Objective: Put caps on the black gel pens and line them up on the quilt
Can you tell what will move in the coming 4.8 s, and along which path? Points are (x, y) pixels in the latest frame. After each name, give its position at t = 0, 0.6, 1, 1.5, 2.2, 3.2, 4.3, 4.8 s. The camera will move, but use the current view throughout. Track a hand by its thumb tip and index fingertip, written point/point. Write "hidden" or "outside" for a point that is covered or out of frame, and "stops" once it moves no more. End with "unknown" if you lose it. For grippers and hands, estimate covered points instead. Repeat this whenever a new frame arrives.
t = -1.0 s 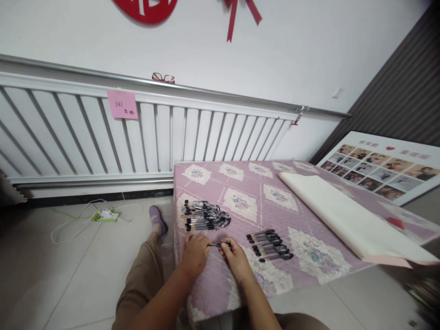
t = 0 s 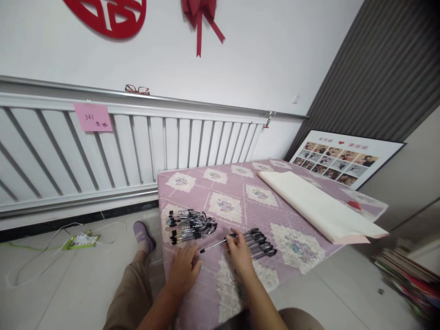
black gel pen: (217, 243) (244, 228) stops
black gel pen: hidden hidden hidden hidden (188, 238) (188, 249) (190, 254) (190, 252)
left hand: (197, 261)/(200, 248) (198, 258)/(201, 250) (198, 257)/(202, 251) (198, 255)/(202, 251) (193, 251)/(197, 243) (194, 253)/(197, 246) stops
right hand: (227, 235)/(229, 230) (252, 221)/(253, 218) (251, 223)/(252, 221) (244, 225)/(244, 227) (202, 237)/(200, 236) (215, 245)/(210, 240) (214, 249)/(209, 249) (214, 249)/(212, 246)

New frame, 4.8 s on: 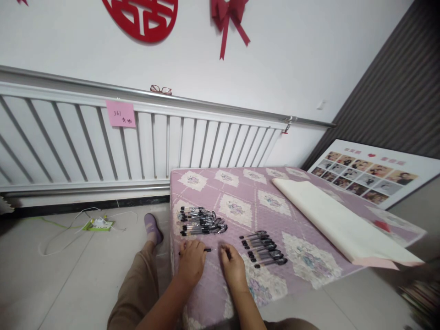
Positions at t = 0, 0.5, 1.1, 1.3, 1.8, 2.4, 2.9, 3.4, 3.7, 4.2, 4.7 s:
small silver pen tip: hidden (223, 251) (218, 254) (218, 254) (217, 257) (216, 257) (215, 257) (216, 256) (221, 253) stops
right hand: (223, 249)/(221, 246) (222, 251)/(220, 249) (219, 253)/(217, 253) (218, 254)/(217, 253) (217, 257)/(216, 255) (216, 257)/(215, 259) (215, 256)/(214, 260) (215, 256)/(213, 256) (219, 252)/(217, 253) stops

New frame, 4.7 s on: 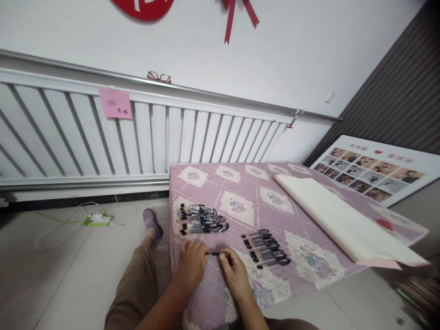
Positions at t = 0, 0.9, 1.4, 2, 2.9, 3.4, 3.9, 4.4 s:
clear and black pen cap: hidden (224, 229) (226, 230) (229, 238) (238, 242) (232, 246) (227, 248) (222, 250)
small silver pen tip: (222, 255) (222, 247) (221, 245) (221, 244) (220, 246) hidden hidden hidden
right hand: (221, 254)/(220, 254) (228, 246)/(225, 245) (223, 230)/(225, 226) (227, 237)/(230, 234) (232, 243)/(233, 244) (229, 245)/(230, 245) (221, 250)/(222, 247) (216, 255)/(214, 252)

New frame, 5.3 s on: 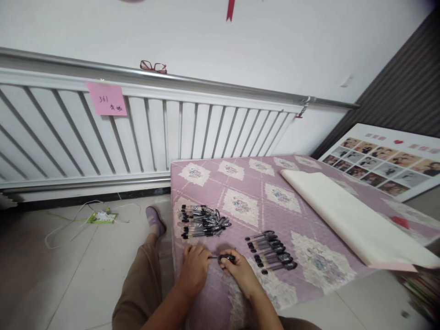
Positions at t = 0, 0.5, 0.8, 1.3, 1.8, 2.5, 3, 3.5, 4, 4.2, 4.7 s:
black gel pen: (212, 258) (212, 258) (215, 258) (220, 258) (280, 278) (283, 273) stops
clear and black pen cap: (227, 258) (227, 256) (228, 256) (234, 254) (302, 279) (301, 269) (297, 270) stops
black gel pen: hidden hidden hidden hidden hidden hidden (199, 236) (199, 233) (200, 236) (200, 238) (200, 245)
left hand: (206, 256)/(212, 259) (207, 258)/(212, 260) (208, 259)/(213, 259) (214, 267)/(217, 262) (212, 262)/(214, 259) (211, 260)/(214, 258) (205, 256)/(210, 249) (207, 256)/(209, 238) (208, 255)/(210, 239) (209, 254)/(209, 239) (206, 248)/(206, 244)
right hand: (220, 258)/(220, 255) (221, 256)/(220, 256) (222, 256)/(222, 255) (228, 254)/(230, 248) (297, 273)/(298, 266) (294, 267)/(298, 263) (236, 247)/(232, 246) (218, 237)/(218, 230) (218, 241)/(219, 234) (221, 241)/(219, 237) (235, 240)/(234, 233)

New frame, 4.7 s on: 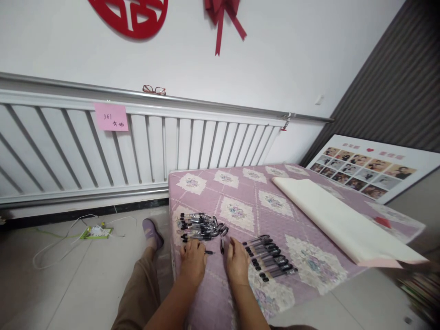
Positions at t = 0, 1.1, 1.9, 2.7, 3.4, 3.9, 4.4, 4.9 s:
left hand: (204, 253)/(205, 250) (207, 257)/(209, 256) (207, 257)/(210, 257) (208, 257)/(212, 257) (208, 258)/(213, 258) (209, 259)/(213, 260) (210, 261)/(214, 261) (208, 259)/(212, 256)
right hand: (232, 244)/(231, 238) (234, 253)/(232, 251) (232, 256)/(230, 255) (223, 260)/(220, 258) (222, 263)/(219, 260) (221, 263)/(218, 262) (219, 261)/(217, 267) (221, 261)/(219, 263)

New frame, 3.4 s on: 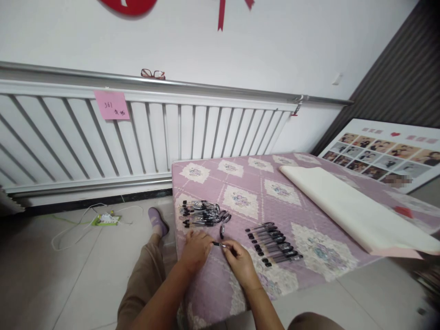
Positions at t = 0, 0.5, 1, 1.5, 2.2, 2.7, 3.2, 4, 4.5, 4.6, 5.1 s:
small silver pen tip: (223, 246) (223, 246) hidden hidden hidden (224, 245) (224, 245) (223, 243) (223, 241) (222, 241) (219, 234)
left hand: (211, 243)/(215, 243) (211, 244)/(215, 245) (212, 246)/(216, 246) (211, 244)/(215, 241) (210, 244)/(214, 243) (210, 243)/(214, 243) (211, 243)/(214, 243) (211, 244)/(214, 244) (211, 244)/(214, 243) (209, 241)/(212, 240) (205, 237)/(209, 235)
right hand: (224, 247)/(221, 245) (223, 247)/(220, 247) (221, 246)/(219, 252) (223, 246)/(221, 248) (224, 246)/(223, 251) (223, 246)/(222, 245) (224, 246)/(222, 246) (223, 246)/(222, 251) (224, 246)/(222, 248) (228, 244)/(226, 242) (219, 233)/(223, 226)

